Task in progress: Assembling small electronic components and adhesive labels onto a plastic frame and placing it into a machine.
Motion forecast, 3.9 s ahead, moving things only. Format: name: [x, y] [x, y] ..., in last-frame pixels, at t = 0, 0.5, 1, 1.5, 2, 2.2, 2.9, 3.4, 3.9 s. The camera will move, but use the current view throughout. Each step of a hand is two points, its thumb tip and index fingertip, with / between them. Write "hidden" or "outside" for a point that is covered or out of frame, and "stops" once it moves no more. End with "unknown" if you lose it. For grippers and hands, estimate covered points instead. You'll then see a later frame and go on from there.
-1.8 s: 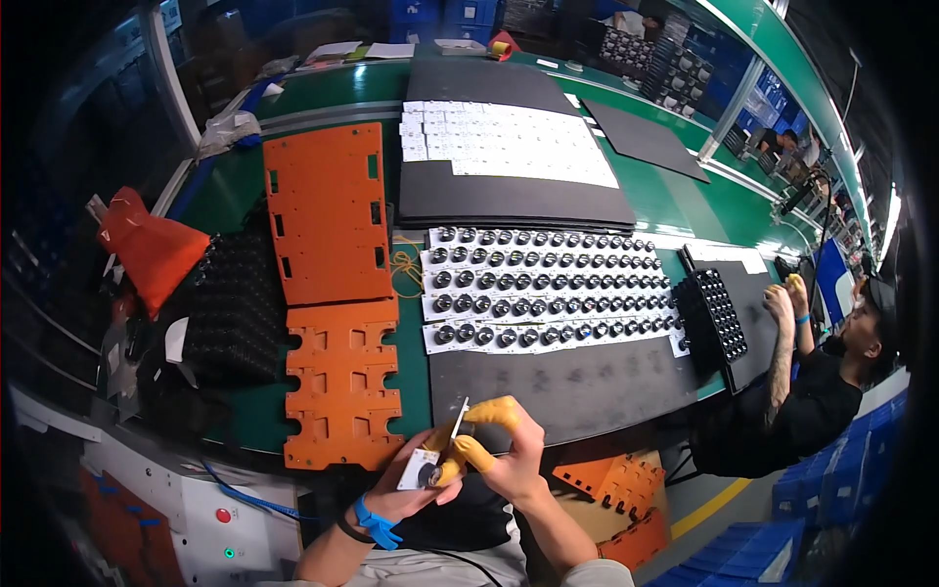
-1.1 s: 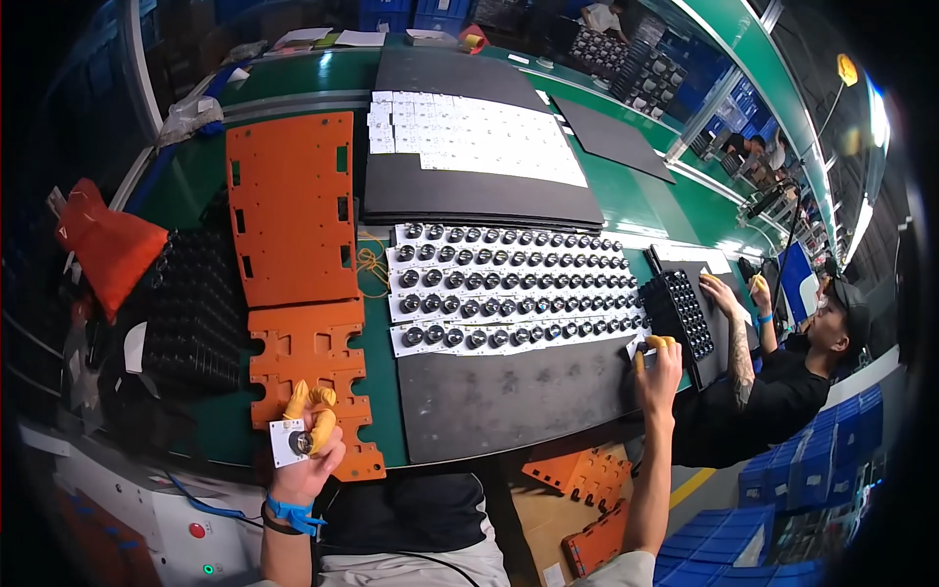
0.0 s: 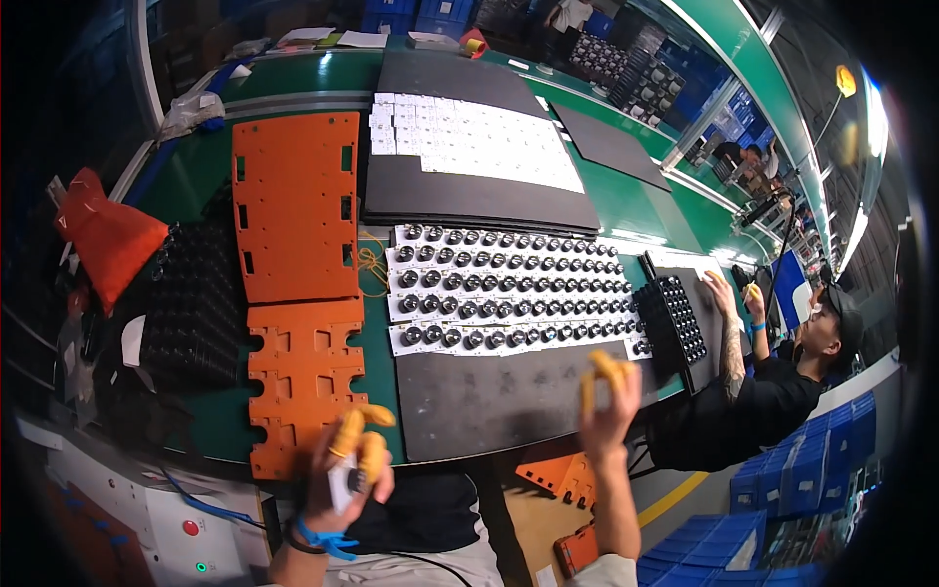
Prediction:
white circuit board with black knob: [346, 481] [419, 481] [609, 370] [627, 352] stops
left hand: [337, 418]/[386, 419] [443, 471]/[443, 423] [336, 439]/[308, 397] [320, 433]/[280, 385] [321, 433]/[280, 386] [321, 434]/[279, 386] [342, 440]/[294, 383] [442, 357]/[457, 350] [438, 283]/[454, 283]
right hand: [587, 381]/[597, 361] [425, 489]/[438, 459] [609, 379]/[621, 363] [631, 355]/[639, 343] [630, 354]/[638, 341] [630, 355]/[637, 341] [583, 311]/[588, 288] [432, 186]/[457, 155] [422, 200]/[441, 170]

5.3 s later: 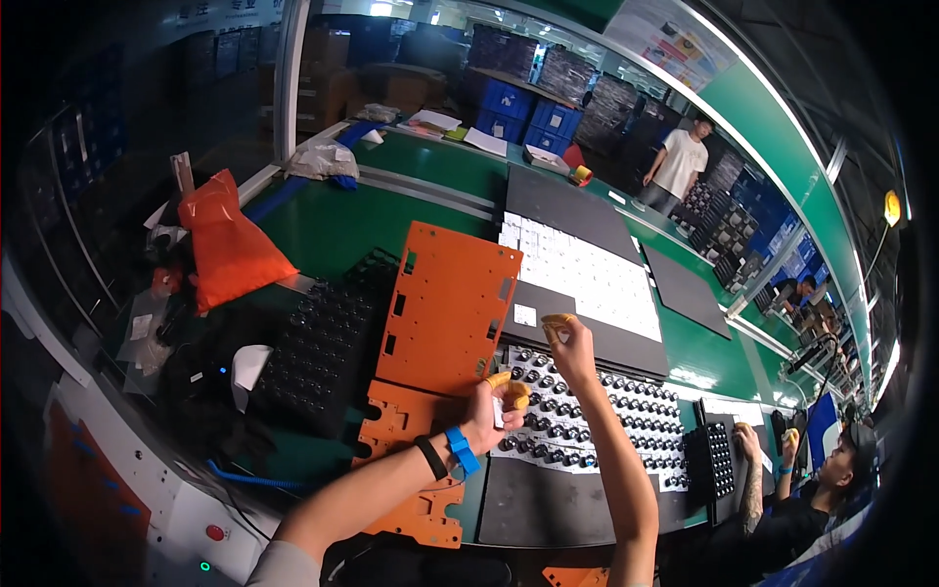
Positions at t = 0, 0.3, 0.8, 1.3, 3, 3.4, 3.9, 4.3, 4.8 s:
left hand: [501, 369]/[527, 390] [489, 359]/[530, 378] [508, 375]/[532, 386] [495, 365]/[530, 382] [509, 388]/[533, 394] [509, 377]/[537, 391] [510, 376]/[524, 387] [495, 361]/[519, 394] [494, 357]/[509, 394]
right hand: [543, 328]/[542, 320] [530, 325]/[532, 317] [529, 330]/[529, 319] [538, 341]/[541, 337] [539, 325]/[538, 317] [547, 316]/[547, 314] [548, 347]/[545, 341] [553, 320]/[550, 312] [550, 322]/[555, 320]

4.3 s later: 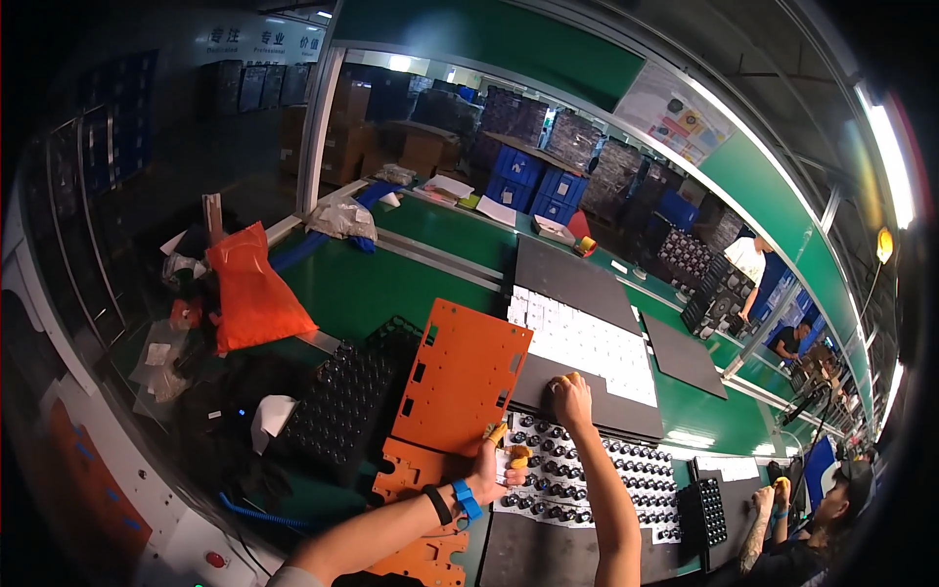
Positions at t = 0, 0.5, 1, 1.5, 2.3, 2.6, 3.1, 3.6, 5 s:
small white circuit board: [558, 384] [550, 395] [513, 428] hidden hidden hidden hidden hidden hidden
small white circuit board: hidden hidden hidden [614, 389] [545, 391] [537, 385] [535, 393] [532, 402] hidden
left hand: [503, 425]/[523, 455] [502, 421]/[514, 455] [500, 424]/[528, 440] [508, 431]/[525, 452] [504, 430]/[530, 452] [505, 431]/[531, 450] [504, 429]/[531, 449] [501, 428]/[528, 441] [518, 437]/[537, 456]
right hand: [557, 388]/[554, 380] [554, 390]/[559, 388] [524, 432]/[526, 426] [599, 396]/[620, 387] [530, 407]/[553, 390] [535, 387]/[546, 373] [532, 390]/[531, 385] [541, 401]/[541, 392] [555, 378]/[559, 377]

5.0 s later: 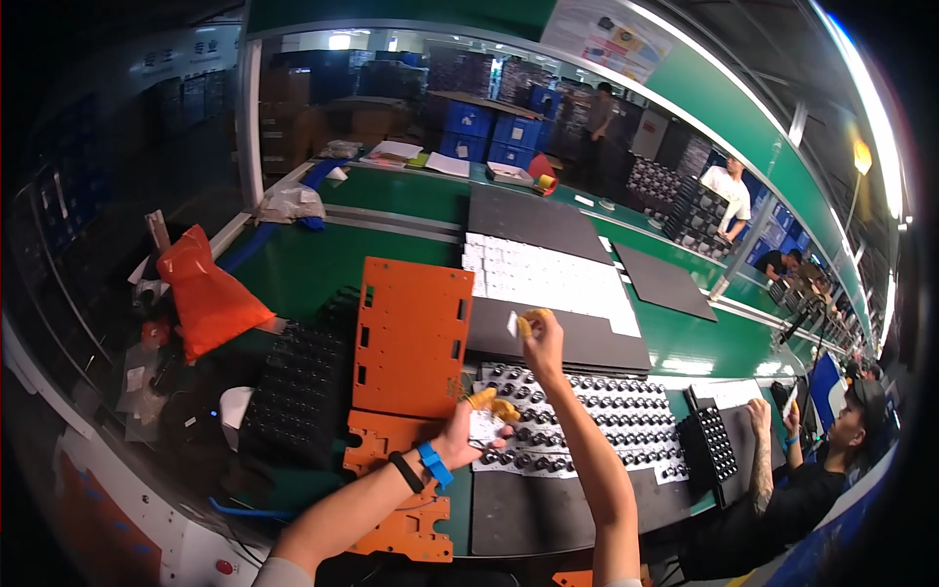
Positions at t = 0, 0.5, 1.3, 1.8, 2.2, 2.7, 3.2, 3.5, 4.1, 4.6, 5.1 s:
bunch of small white circuit boards: [483, 427] [487, 443] [383, 468] [393, 498] [384, 497] [374, 490] [378, 511] [370, 507] [364, 522] [362, 531] [354, 529]
small white circuit board: [514, 324] [485, 425] hidden hidden hidden [376, 469] [387, 485] [396, 494] [401, 512] [401, 518] [392, 520]
round black knob component: hidden hidden hidden hidden [277, 351] [401, 440] [407, 481] [408, 484] [413, 501] [409, 508] [401, 514]
left hand: [484, 389]/[508, 406] [503, 424]/[516, 411] [368, 435]/[390, 447] [375, 459]/[402, 456] [367, 457]/[393, 460] [353, 462]/[382, 460] [366, 482]/[392, 462] [383, 495]/[393, 468] [402, 525]/[394, 484] [406, 535]/[392, 491] [391, 527]/[386, 492]
right hand: [517, 320]/[520, 318] [497, 423]/[496, 415] [315, 395]/[323, 385] [276, 353]/[299, 348] [270, 360]/[289, 352] [406, 446]/[403, 433] [413, 489]/[405, 467] [415, 495]/[410, 475] [418, 507]/[413, 496] [417, 519]/[414, 496] [406, 527]/[409, 507]

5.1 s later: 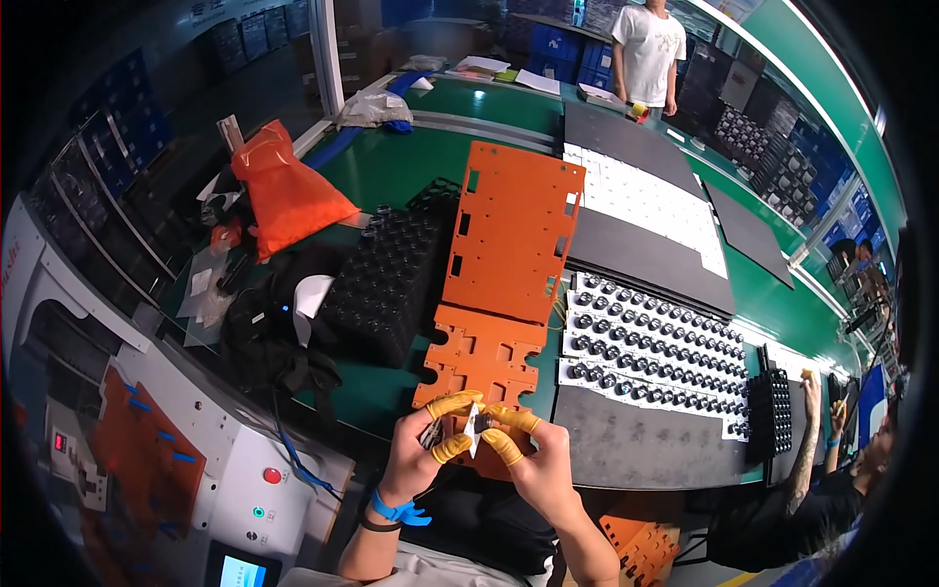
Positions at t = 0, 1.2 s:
bunch of small white circuit boards: [430, 434] [482, 485]
left hand: [472, 435]/[472, 395] [476, 433]/[525, 450]
right hand: [485, 437]/[492, 415] [547, 426]/[556, 401]

